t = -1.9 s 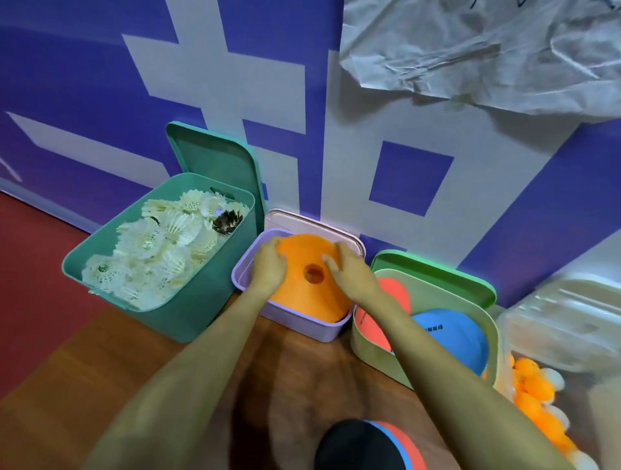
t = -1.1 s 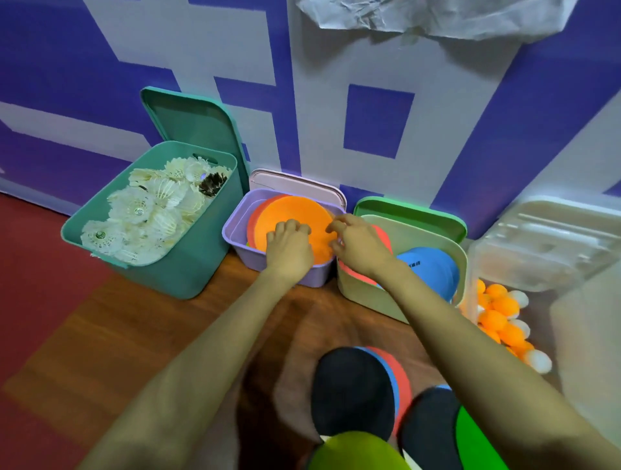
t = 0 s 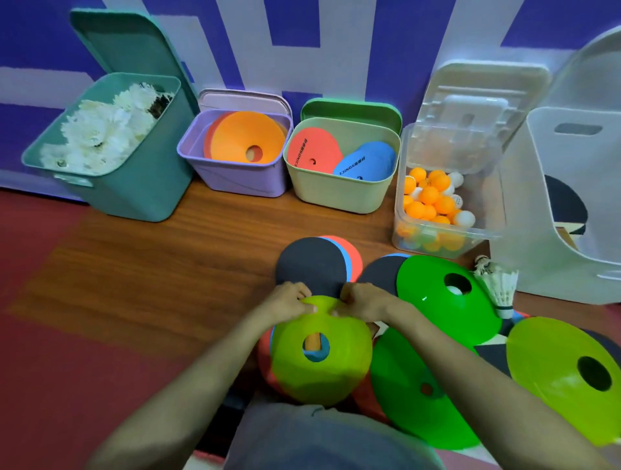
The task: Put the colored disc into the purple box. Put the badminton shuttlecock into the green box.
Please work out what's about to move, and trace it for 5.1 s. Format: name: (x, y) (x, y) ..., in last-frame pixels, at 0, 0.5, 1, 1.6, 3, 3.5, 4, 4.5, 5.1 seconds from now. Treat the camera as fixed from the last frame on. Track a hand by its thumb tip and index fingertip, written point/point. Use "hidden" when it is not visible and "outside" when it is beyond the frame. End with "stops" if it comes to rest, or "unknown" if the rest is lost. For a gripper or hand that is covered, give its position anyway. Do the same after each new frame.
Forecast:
yellow-green disc cone: (320, 349) (341, 284) (374, 266) (364, 305) (199, 90) (223, 114) (218, 100) stops
green disc cone: (417, 392) (417, 392) (417, 392) (428, 386) (283, 140) (272, 128) (234, 78) (241, 137) (253, 141)
left hand: (314, 310)/(307, 297) (339, 253)/(329, 245) (376, 290)/(389, 240) (390, 338)/(392, 286) (220, 105)/(205, 90) (215, 127)/(228, 117) (201, 84)/(217, 99) (198, 122)/(203, 111) (226, 125)/(239, 118)
right hand: (332, 309)/(344, 300) (365, 247)/(367, 238) (430, 250)/(428, 253) (422, 371)/(438, 322) (273, 133)/(288, 87) (267, 117)/(279, 80) (244, 97)/(252, 35) (286, 106)/(274, 104) (282, 124)/(278, 121)

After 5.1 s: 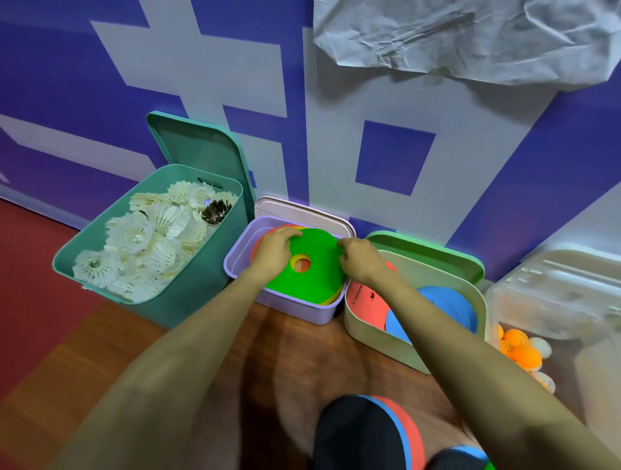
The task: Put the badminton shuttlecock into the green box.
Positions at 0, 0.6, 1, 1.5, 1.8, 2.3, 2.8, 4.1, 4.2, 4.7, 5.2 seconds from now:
white shuttlecock: hidden hidden hidden outside outside outside outside outside outside (400, 363) (196, 195)
white shuttlecock: hidden hidden hidden hidden hidden outside hidden outside outside (342, 360) (140, 223)
left hand: (282, 245)/(297, 236) (381, 342)/(394, 323) outside outside outside outside outside outside outside (348, 371)/(330, 371) (146, 212)/(132, 228)
right hand: (346, 255)/(340, 246) (430, 343)/(426, 312) outside outside outside outside outside outside outside (410, 394)/(412, 390) (206, 201)/(207, 201)

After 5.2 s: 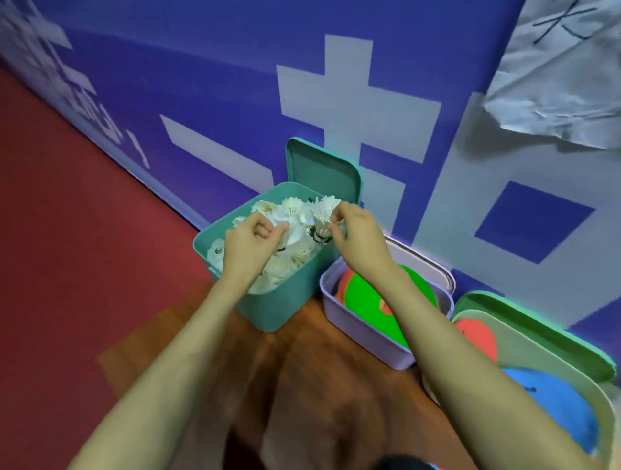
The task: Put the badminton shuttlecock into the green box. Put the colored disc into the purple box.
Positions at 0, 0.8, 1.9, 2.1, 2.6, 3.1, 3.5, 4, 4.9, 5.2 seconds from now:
white shuttlecock: (324, 215) (295, 199) stops
white shuttlecock: (286, 230) (270, 190) (276, 223) (276, 223) (276, 223) hidden hidden hidden hidden hidden
left hand: (286, 221)/(272, 231) (264, 181)/(261, 193) (266, 208)/(254, 217) (249, 221)/(237, 217) (266, 215)/(261, 217) (417, 348)/(413, 335) outside outside outside outside
right hand: (334, 223)/(335, 223) (301, 205)/(297, 206) (289, 210)/(286, 208) (282, 219)/(283, 216) (289, 225)/(291, 226) (452, 378)/(445, 353) outside outside outside outside

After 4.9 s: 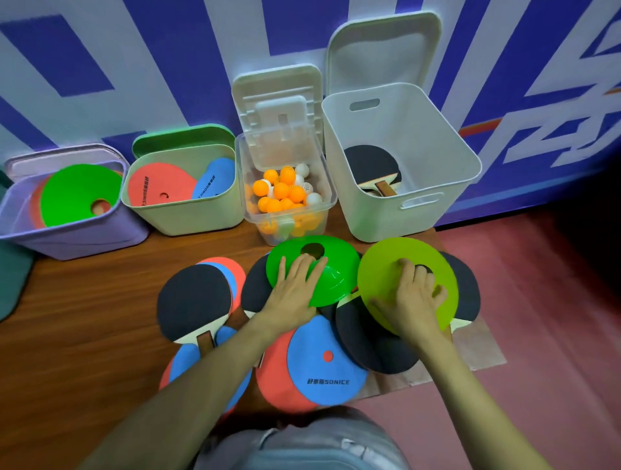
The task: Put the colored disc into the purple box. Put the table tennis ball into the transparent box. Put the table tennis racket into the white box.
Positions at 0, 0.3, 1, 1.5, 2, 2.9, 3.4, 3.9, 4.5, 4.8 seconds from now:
green disc cone: (313, 270) (288, 264) (96, 245) (25, 220) (24, 160) (65, 188) hidden hidden hidden hidden
yellow-green disc cone: (408, 285) (346, 263) (179, 207) (73, 195) (36, 175) (82, 193) stops
white table tennis ball: (320, 265) (320, 265) (320, 265) (320, 265) (320, 265) (320, 265) (320, 265) (324, 270) (291, 193) (289, 192)
left hand: (313, 303)/(323, 253) (290, 305)/(294, 255) (122, 257)/(90, 244) (7, 222)/(31, 211) outside (93, 204)/(99, 192) (272, 258)/(273, 247) (319, 274)/(324, 254) (281, 208)/(282, 183) (275, 208)/(275, 204)
right hand: (370, 304)/(401, 267) (315, 290)/(361, 232) (177, 209)/(191, 184) (93, 163)/(96, 168) (69, 152)/(75, 143) (122, 173)/(120, 161) (301, 229)/(295, 223) (344, 278)/(338, 272) (284, 195)/(285, 180) (285, 191)/(284, 175)

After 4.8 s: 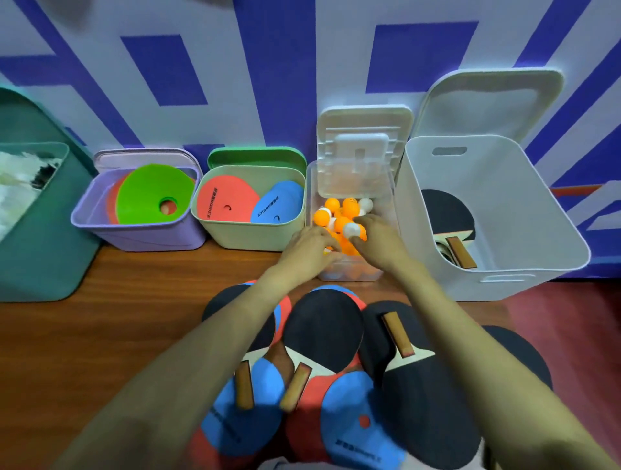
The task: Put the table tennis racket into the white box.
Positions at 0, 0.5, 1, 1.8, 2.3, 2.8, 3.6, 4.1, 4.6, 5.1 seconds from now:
black table tennis racket: (236, 315) (236, 315) (236, 315) (237, 327) (227, 273) (303, 180) (458, 164) (443, 202) stops
black table tennis racket: (323, 329) (323, 329) (323, 329) (325, 324) (289, 273) (386, 154) (446, 215) (456, 218) hidden hidden
left hand: (340, 251)/(340, 246) (295, 283)/(293, 269) (252, 377)/(226, 358) (245, 383)/(229, 367) (233, 349)/(217, 334) (299, 245)/(288, 227) (451, 196)/(448, 180) (439, 240)/(427, 214) (436, 212)/(430, 193) (242, 330)/(226, 312)
right hand: (352, 234)/(353, 216) (343, 288)/(345, 277) (287, 377)/(300, 349) (286, 386)/(318, 356) (289, 347)/(299, 331) (386, 220)/(404, 201) (461, 240)/(463, 225) (469, 242)/(469, 239) (449, 208)/(445, 197) (278, 309)/(269, 293)

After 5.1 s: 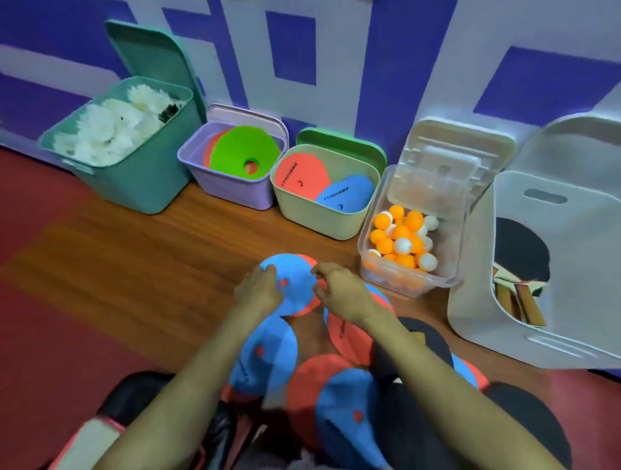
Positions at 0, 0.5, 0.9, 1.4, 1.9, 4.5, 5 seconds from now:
flat blue disc: (289, 283) (291, 281) (291, 279) (299, 254) (326, 159) (343, 194) (343, 194)
flat red disc: (312, 289) (290, 314) (292, 313) (276, 273) (283, 168) (296, 177) (296, 177)
flat blue disc: (262, 355) (262, 355) (262, 355) (262, 355) (262, 355) (256, 347) (282, 257)
flat red disc: (233, 392) (233, 392) (233, 392) (233, 392) (233, 392) (225, 377) (252, 269)
left hand: (280, 292)/(270, 271) (268, 296)/(262, 291) (265, 285)/(263, 280) (264, 253)/(268, 242) (265, 151)/(278, 134) (235, 330)/(232, 332) (270, 239)/(270, 231)
right hand: (316, 286)/(312, 269) (307, 284)/(323, 268) (312, 269)/(318, 261) (322, 252)/(328, 242) (353, 153)/(355, 136) (273, 335)/(280, 305) (305, 249)/(311, 239)

